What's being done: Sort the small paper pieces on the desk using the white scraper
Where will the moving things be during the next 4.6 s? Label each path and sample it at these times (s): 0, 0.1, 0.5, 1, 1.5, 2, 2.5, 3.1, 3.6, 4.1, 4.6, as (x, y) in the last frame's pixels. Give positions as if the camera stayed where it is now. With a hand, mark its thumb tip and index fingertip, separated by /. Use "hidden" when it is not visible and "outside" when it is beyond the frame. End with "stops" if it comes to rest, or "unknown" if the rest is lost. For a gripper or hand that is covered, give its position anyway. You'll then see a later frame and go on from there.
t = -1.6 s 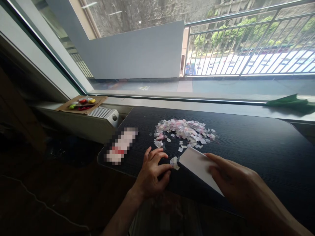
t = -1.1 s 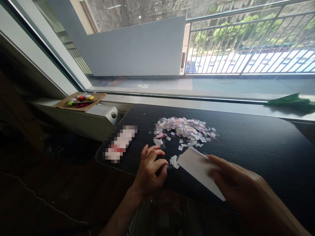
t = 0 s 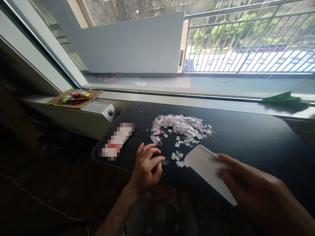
white plastic scraper: (209, 170) (202, 170) (191, 166) (181, 165) (176, 167) (182, 171) (187, 187) (188, 191) (213, 178) (228, 179) (245, 179)
left hand: (158, 162)/(165, 160) (158, 161)/(165, 160) (151, 156)/(158, 155) (142, 150)/(149, 144) (143, 151)/(152, 141) (138, 149)/(150, 141) (140, 148)/(150, 142) (148, 150)/(155, 149) (153, 153)/(157, 152) (154, 155)/(159, 154) (155, 156)/(159, 154)
right hand: (221, 169)/(211, 156) (217, 168)/(206, 156) (205, 163)/(194, 153) (190, 156)/(183, 151) (181, 158)/(176, 153) (189, 166)/(182, 160) (194, 178)/(184, 171) (194, 180)/(183, 174) (219, 174)/(212, 160) (238, 175)/(229, 159) (255, 178)/(247, 161)

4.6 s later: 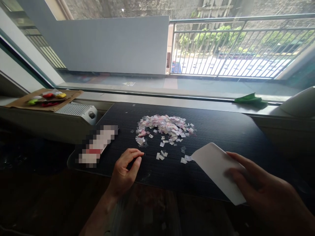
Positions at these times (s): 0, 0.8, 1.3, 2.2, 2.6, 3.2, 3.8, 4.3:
white plastic scraper: (220, 171) (216, 179) (202, 176) (220, 179) (213, 179) (225, 185) (227, 198) (219, 180)
left hand: (139, 158)/(144, 156) (170, 176)/(178, 170) (160, 177)/(167, 170) (152, 167)/(157, 164) (177, 167)/(189, 163) (159, 164)/(171, 161) (150, 161)/(157, 158) (170, 171)/(177, 165)
right hand: (227, 169)/(221, 154) (228, 175)/(220, 161) (214, 172)/(204, 158) (242, 187)/(225, 177) (241, 188)/(224, 181) (257, 201)/(236, 189) (255, 210)/(237, 201) (243, 188)/(227, 180)

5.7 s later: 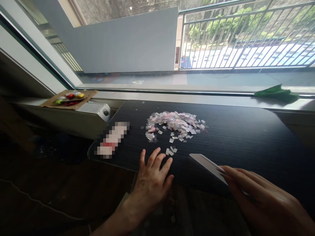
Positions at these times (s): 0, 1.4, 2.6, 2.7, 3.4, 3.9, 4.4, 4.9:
white plastic scraper: (213, 168) (205, 161) (211, 166) (208, 165) (200, 153) (217, 166) (235, 187) (240, 199)
left hand: (169, 172)/(172, 160) (160, 159)/(163, 152) (155, 156)/(160, 151) stops
right hand: (227, 183)/(217, 170) (216, 162)/(205, 154) (226, 170)/(214, 161) (223, 167)/(211, 160) (214, 156)/(204, 153) (241, 173)/(227, 167) (264, 204)/(247, 191) (271, 216)/(251, 202)

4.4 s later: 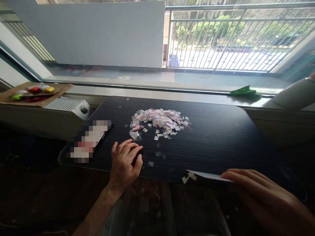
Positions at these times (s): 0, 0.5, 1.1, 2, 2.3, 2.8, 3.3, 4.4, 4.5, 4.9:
white plastic scraper: (212, 177) (216, 187) (216, 190) (168, 161) (160, 174) (161, 174) (167, 176) (165, 166) (164, 169) (184, 168)
left hand: (139, 154)/(142, 148) (139, 155)/(142, 148) (139, 155)/(143, 148) (130, 152)/(135, 142) stops
right hand: (234, 188)/(221, 179) (238, 198)/(224, 188) (243, 205)/(225, 193) (183, 167)/(172, 163) (177, 180)/(164, 176) (179, 182)/(167, 177) (183, 177)/(175, 170) (168, 158)/(164, 158) (168, 162)/(165, 162) (186, 156)/(182, 156)

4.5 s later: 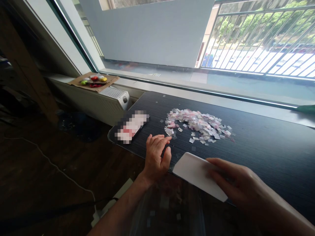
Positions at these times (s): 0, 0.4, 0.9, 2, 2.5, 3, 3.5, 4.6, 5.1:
white plastic scraper: (201, 175) (223, 182) (207, 172) (212, 158) (199, 155) (208, 168) (200, 167) (201, 169) (197, 171)
right hand: (209, 170)/(200, 168) (229, 170)/(219, 168) (212, 161)/(204, 159) (222, 156)/(215, 151) (205, 149)/(200, 150) (213, 158)/(206, 158) (204, 157)/(198, 156) (203, 157)/(197, 158) (201, 161)/(194, 160)

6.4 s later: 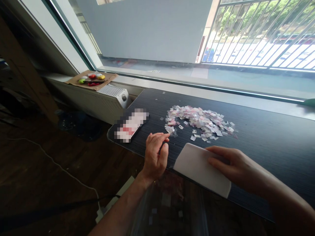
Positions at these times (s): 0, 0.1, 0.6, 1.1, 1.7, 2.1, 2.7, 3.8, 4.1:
white plastic scraper: (202, 169) (199, 169) (214, 175) (221, 184) (242, 139) (240, 151) (241, 161) (263, 188) (251, 166)
left hand: (164, 144)/(171, 136) (164, 144)/(171, 136) (170, 152)/(176, 153) (166, 170)/(172, 171) (163, 174)/(171, 175) (176, 154)/(183, 148) (180, 150)/(184, 148) stops
right hand: (207, 157)/(199, 158) (206, 160)/(197, 160) (219, 164)/(210, 162) (232, 175)/(220, 170) (259, 147)/(247, 140) (260, 155)/(241, 148) (262, 167)/(242, 161) (289, 191)/(270, 184) (259, 160)/(247, 158)

